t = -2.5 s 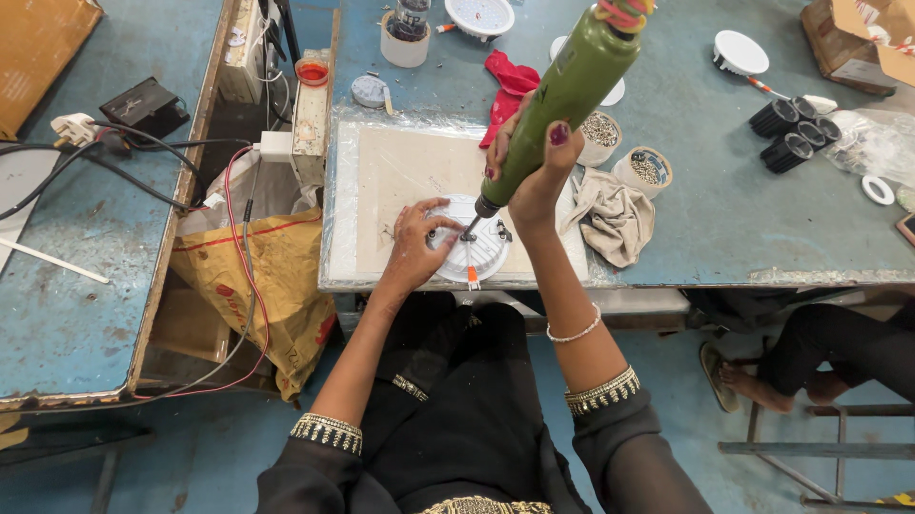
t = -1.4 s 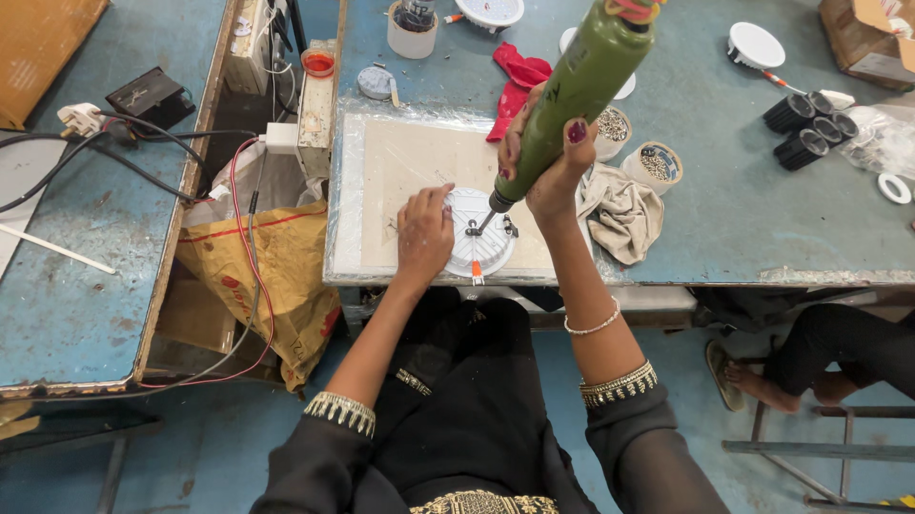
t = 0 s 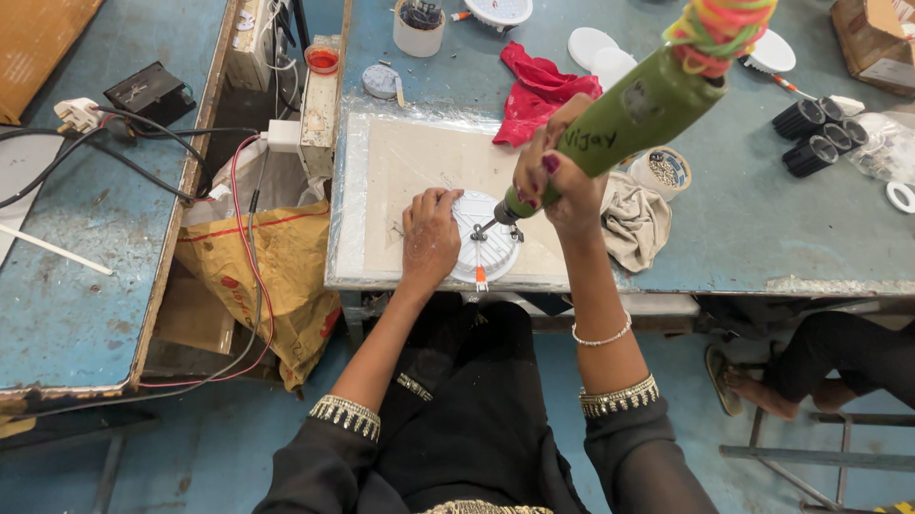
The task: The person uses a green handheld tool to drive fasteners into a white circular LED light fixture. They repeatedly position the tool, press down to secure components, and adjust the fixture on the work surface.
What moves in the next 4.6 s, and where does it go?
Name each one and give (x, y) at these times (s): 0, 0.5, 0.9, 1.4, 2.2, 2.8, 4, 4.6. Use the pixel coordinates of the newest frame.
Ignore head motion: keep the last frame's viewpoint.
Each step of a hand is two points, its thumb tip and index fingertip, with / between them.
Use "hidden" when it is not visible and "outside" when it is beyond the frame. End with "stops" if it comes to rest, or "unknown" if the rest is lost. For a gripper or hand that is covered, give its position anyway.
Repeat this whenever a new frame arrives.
green electric screwdriver: (612, 131) (610, 115) (589, 107) (597, 113) (584, 95) (592, 100) (621, 120) (578, 85)
right hand: (548, 159)/(556, 137) (570, 145)/(558, 125) (619, 134)/(549, 118) (620, 137)/(553, 122) (609, 128)/(549, 110) (617, 129)/(550, 114) (644, 161)/(560, 135) (609, 102)/(541, 99)

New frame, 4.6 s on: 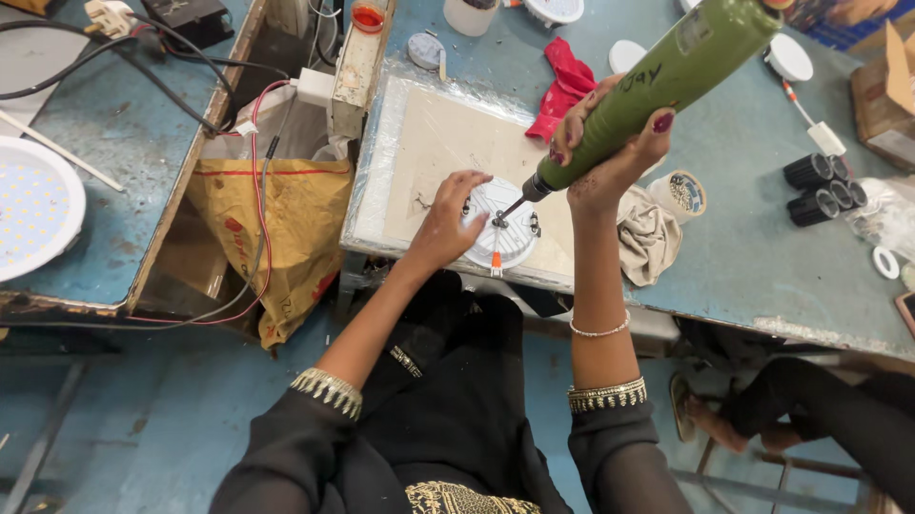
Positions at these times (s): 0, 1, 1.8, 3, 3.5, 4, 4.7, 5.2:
green electric screwdriver: (646, 94) (707, 104) (703, 114) (670, 122) (670, 123) (674, 125) (615, 136) (552, 104)
white round LED fixture: (496, 224) (499, 234) (498, 240) (493, 232) (494, 232) (494, 228) (499, 234) (548, 251)
left hand: (484, 220)/(485, 179) (468, 216)/(458, 204) (457, 224)/(453, 216) (472, 201)/(465, 199) (472, 202)/(465, 199) (472, 200)/(466, 197) (452, 227)/(449, 206) (507, 298)/(521, 265)
right hand: (676, 117)/(602, 102) (775, 105)/(683, 92) (748, 136)/(656, 120) (710, 146)/(627, 132) (710, 150)/(630, 129) (713, 153)/(632, 128) (555, 156)/(537, 148) (560, 74)/(569, 62)

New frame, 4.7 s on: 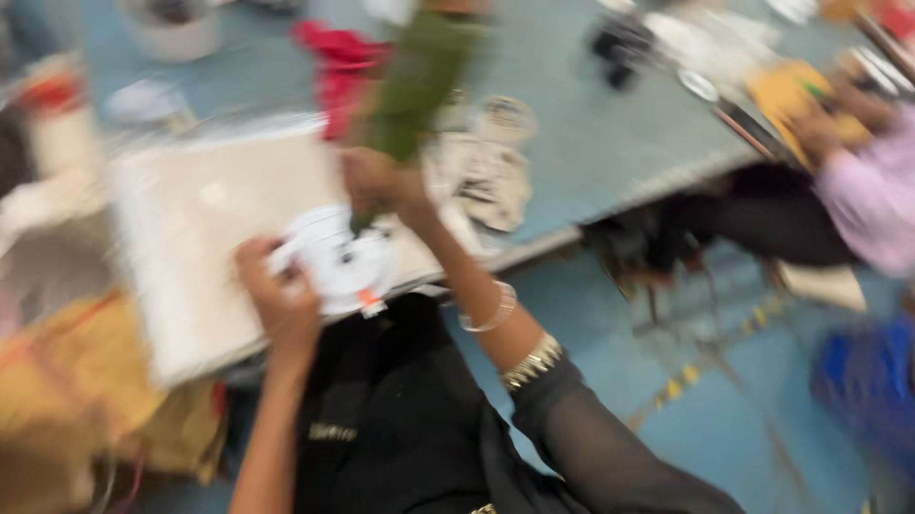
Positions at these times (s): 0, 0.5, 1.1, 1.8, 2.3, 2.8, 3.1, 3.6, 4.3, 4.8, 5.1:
green electric screwdriver: (415, 100) (307, 102) outside outside outside outside outside outside outside outside (383, 13)
white round LED fixture: (337, 260) (382, 254) (403, 192) (345, 26) (360, 22) stops
white round LED fixture: hidden hidden hidden hidden outside outside outside (294, 272) (362, 244) (357, 243) (362, 232)
small black cable clamp: hidden hidden hidden hidden hidden hidden hidden (287, 240) (364, 226) (361, 226) (363, 219)
left hand: (298, 266)/(281, 247) (392, 309)/(387, 273) (335, 173)/(349, 172) (303, 14)/(304, 13) (394, 273)/(411, 259) outside outside (221, 302)/(225, 277) (400, 268)/(389, 252) (339, 268)/(296, 220) (354, 227)/(351, 194)
right hand: (365, 146)/(347, 144) (265, 77)/(281, 54) (457, 165)/(444, 182) (463, 172)/(455, 192) (478, 177)/(472, 196) (479, 181)/(474, 199) (477, 178)/(471, 196) (429, 206)/(415, 205) outside outside outside

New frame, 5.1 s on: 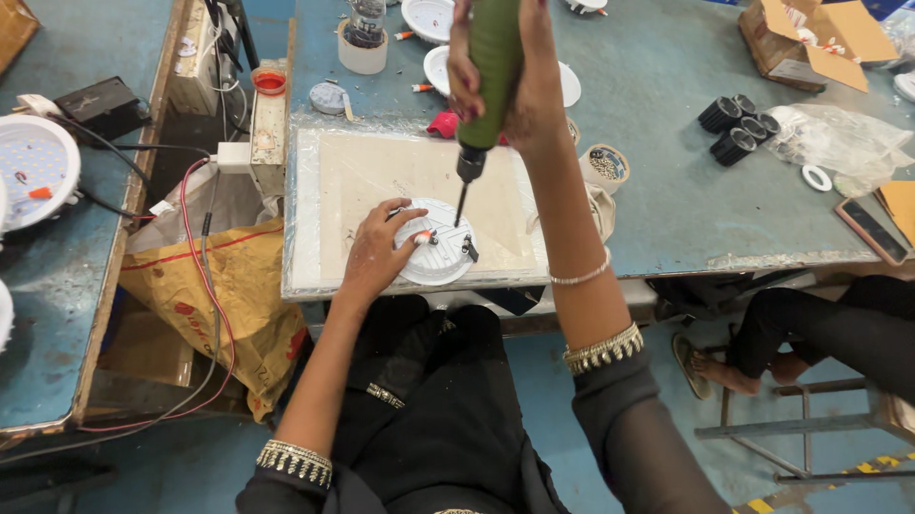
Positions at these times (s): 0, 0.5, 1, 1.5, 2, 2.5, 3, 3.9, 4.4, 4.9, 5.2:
green electric screwdriver: (490, 64) (515, 82) (506, 85) (511, 96) (515, 89) (510, 86) (504, 94) (496, 97) (496, 103) (507, 105) (506, 112)
small black cable clamp: (430, 236) (429, 237) (430, 234) (432, 236) (437, 240) (438, 241) (439, 242) (436, 238) (437, 238) (427, 224) (423, 218)
left hand: (421, 241)/(425, 213) (438, 219)/(422, 210) (440, 215)/(423, 207) (440, 215)/(423, 209) (436, 211)/(418, 212) (435, 211)/(419, 214) (435, 211)/(420, 215) (442, 250)/(432, 234) (443, 247)/(432, 241) (431, 232)/(422, 226) (427, 226)/(415, 221)
right hand: outside/(466, 22) (556, 90)/(491, 107) (545, 96)/(477, 111) (550, 111)/(483, 122) (555, 99)/(484, 114) (556, 103)/(482, 111) (559, 109)/(487, 106) (546, 99)/(482, 107) (563, 99)/(484, 91) (578, 108)/(503, 105) (571, 112)/(501, 107)

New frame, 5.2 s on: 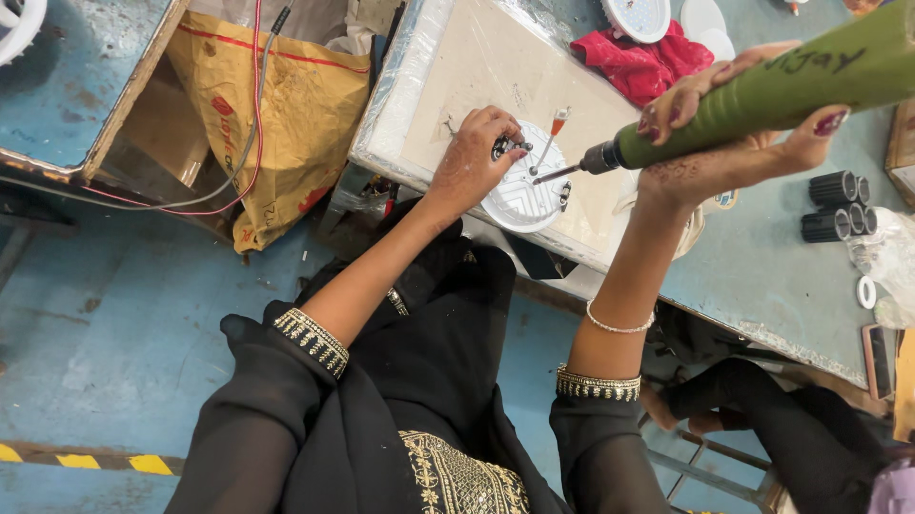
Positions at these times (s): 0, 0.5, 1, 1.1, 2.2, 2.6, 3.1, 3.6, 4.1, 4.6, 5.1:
green electric screwdriver: (772, 91) (772, 89) (787, 86) (780, 83) (762, 78) (797, 65) (799, 75) (767, 78) (776, 64) (754, 89) (722, 34)
small black cable clamp: (523, 146) (521, 140) (520, 121) (522, 121) (518, 122) (517, 124) (516, 122) (517, 121) (507, 114) (509, 117) (492, 136)
left hand: (523, 156)/(514, 143) (523, 150)/(514, 140) (522, 129)/(510, 121) (522, 129)/(510, 121) (520, 131)/(507, 122) (520, 131)/(507, 123) (519, 131)/(506, 123) (519, 130)/(506, 120) (507, 123)/(501, 115) (509, 127)/(502, 117) (491, 138)/(490, 128)
right hand: (840, 136)/(737, 76) (837, 137)/(734, 79) (839, 135)/(726, 82) (832, 130)/(727, 77) (807, 128)/(704, 70) (845, 116)/(738, 64) (846, 118)/(732, 83) (801, 123)/(709, 76) (835, 105)/(718, 77) (796, 133)/(704, 87) (860, 19)/outside

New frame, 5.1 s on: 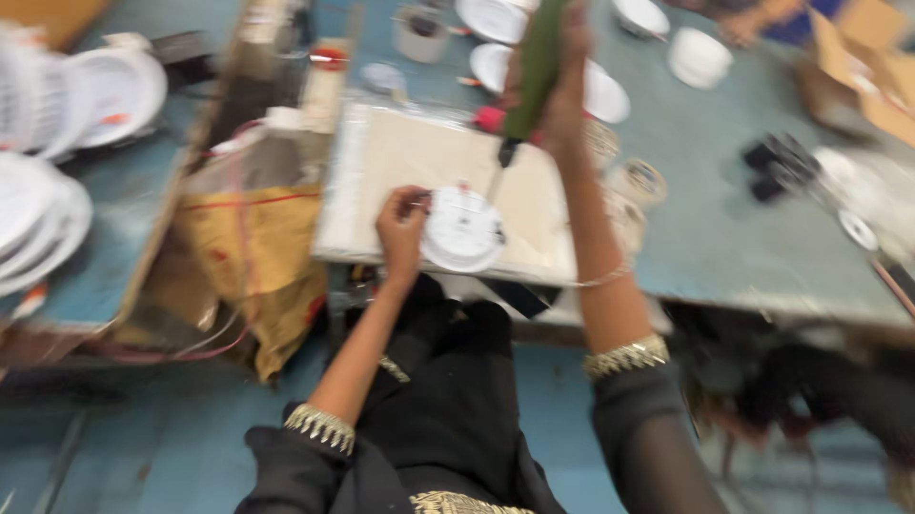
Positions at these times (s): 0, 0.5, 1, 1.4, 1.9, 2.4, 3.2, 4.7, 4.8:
green electric screwdriver: (539, 64) outside outside stops
small black cable clamp: (425, 197) (416, 217) (489, 261) (504, 284) (493, 283) (498, 265) (553, 196) (523, 219) (527, 220)
left hand: (424, 199)/(421, 192) (412, 223)/(407, 215) (476, 267)/(476, 257) (493, 291)/(494, 280) (482, 290)/(482, 278) (454, 265)/(450, 256) (459, 220)/(448, 178) (476, 260)/(478, 216) (478, 260)/(484, 221)
right hand: (584, 24)/(526, 37) outside (495, 271)/(492, 256) (515, 294)/(515, 283) (504, 284)/(504, 279) (515, 262)/(511, 258) (559, 205)/(555, 200) (529, 224)/(526, 220) (532, 224)/(528, 221)

